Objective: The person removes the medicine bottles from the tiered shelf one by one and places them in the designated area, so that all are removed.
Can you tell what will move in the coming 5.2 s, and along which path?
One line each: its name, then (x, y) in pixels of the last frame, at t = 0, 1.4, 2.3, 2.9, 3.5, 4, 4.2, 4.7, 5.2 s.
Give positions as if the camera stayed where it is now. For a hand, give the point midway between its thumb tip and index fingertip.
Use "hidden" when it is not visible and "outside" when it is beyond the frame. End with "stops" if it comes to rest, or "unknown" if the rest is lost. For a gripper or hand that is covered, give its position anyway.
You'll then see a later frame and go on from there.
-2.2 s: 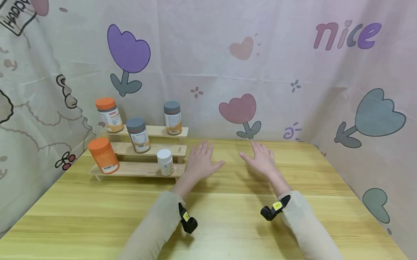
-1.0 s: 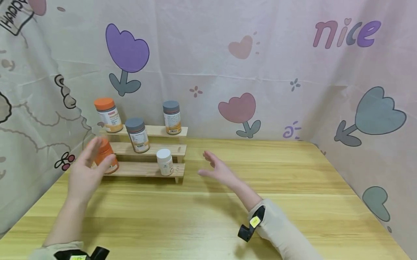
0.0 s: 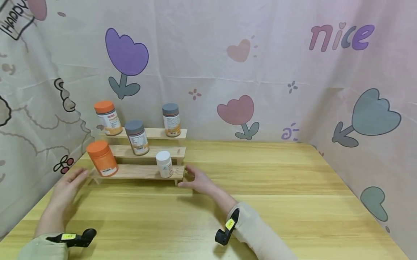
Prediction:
three-tier wooden shelf: (143, 155) (149, 155) (171, 159) (184, 163) (187, 164) stops
gray-capped bottle with white and orange label: (171, 121) (171, 121) (171, 121) (171, 121) (171, 121) (171, 121) (171, 121) (171, 121) (217, 128)
left hand: (77, 172) (90, 170) (112, 177) (124, 182) (127, 182) stops
right hand: (177, 176) (183, 176) (208, 180) (223, 184) (228, 186) (238, 166) (240, 152) (227, 126) (218, 115)

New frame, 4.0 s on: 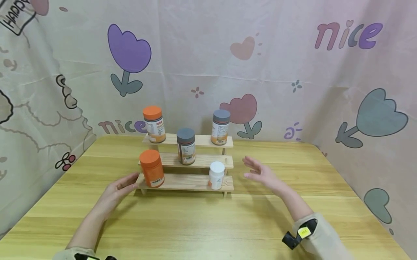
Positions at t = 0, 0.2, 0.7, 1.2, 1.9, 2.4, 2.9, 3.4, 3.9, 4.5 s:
gray-capped bottle with white and orange label: (220, 128) (220, 128) (220, 128) (220, 128) (221, 128) (233, 126) (252, 133) (253, 147) (251, 152) (251, 153)
right hand: (241, 166) (243, 152) (230, 125) (221, 114) (218, 116) (231, 116) (249, 123) (250, 139) (250, 144) (250, 145)

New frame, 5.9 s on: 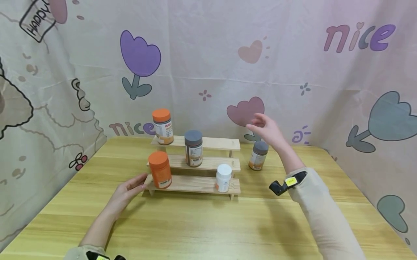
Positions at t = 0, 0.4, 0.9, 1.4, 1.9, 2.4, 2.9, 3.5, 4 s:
orange-capped bottle with white label: (164, 127) (164, 127) (164, 127) (164, 127) (163, 127) (163, 127) (163, 127) (177, 121) (204, 113)
right hand: (247, 119) (221, 109) (188, 105) (163, 107) (155, 113) (154, 116) (156, 117) (172, 109) (201, 101)

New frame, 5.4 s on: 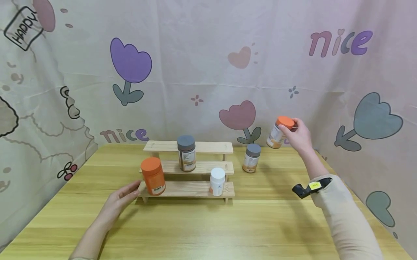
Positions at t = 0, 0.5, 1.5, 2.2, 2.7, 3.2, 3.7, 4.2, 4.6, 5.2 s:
orange-capped bottle with white label: (280, 132) (290, 150) (287, 159) (286, 155) stops
dark bottle with gray cap: (187, 153) (187, 153) (187, 153) (187, 153) (187, 153) (187, 153) (187, 153) (187, 153) (187, 152) (195, 149)
right hand: (283, 122) (294, 140) (290, 150) (291, 140) (262, 129) (228, 127) (198, 131) (182, 138) (178, 142) (187, 139)

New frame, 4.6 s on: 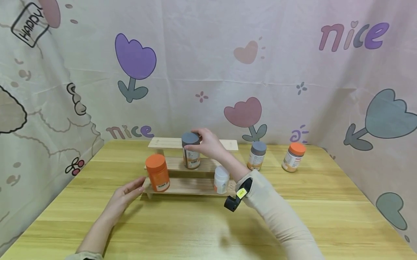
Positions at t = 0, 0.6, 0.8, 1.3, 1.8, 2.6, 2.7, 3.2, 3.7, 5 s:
dark bottle with gray cap: (191, 151) (199, 148) (203, 144) (222, 138) (254, 140) (286, 161) (286, 164) (285, 169) stops
right hand: (182, 140) (192, 137) (197, 133) (218, 125) (253, 126) (286, 149) (286, 152) (285, 157) (284, 159) (283, 142)

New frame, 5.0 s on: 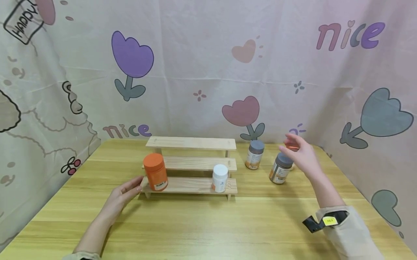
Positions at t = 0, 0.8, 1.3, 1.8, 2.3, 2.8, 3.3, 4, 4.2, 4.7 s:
solid orange bottle: (156, 172) (156, 172) (156, 172) (156, 172) (155, 172) (155, 173) (159, 170) (173, 161) (182, 156) (212, 144)
right hand: (281, 140) (214, 139) (178, 143) (157, 152) (146, 163) (143, 167) (146, 165) (164, 150) (174, 144) (207, 131)

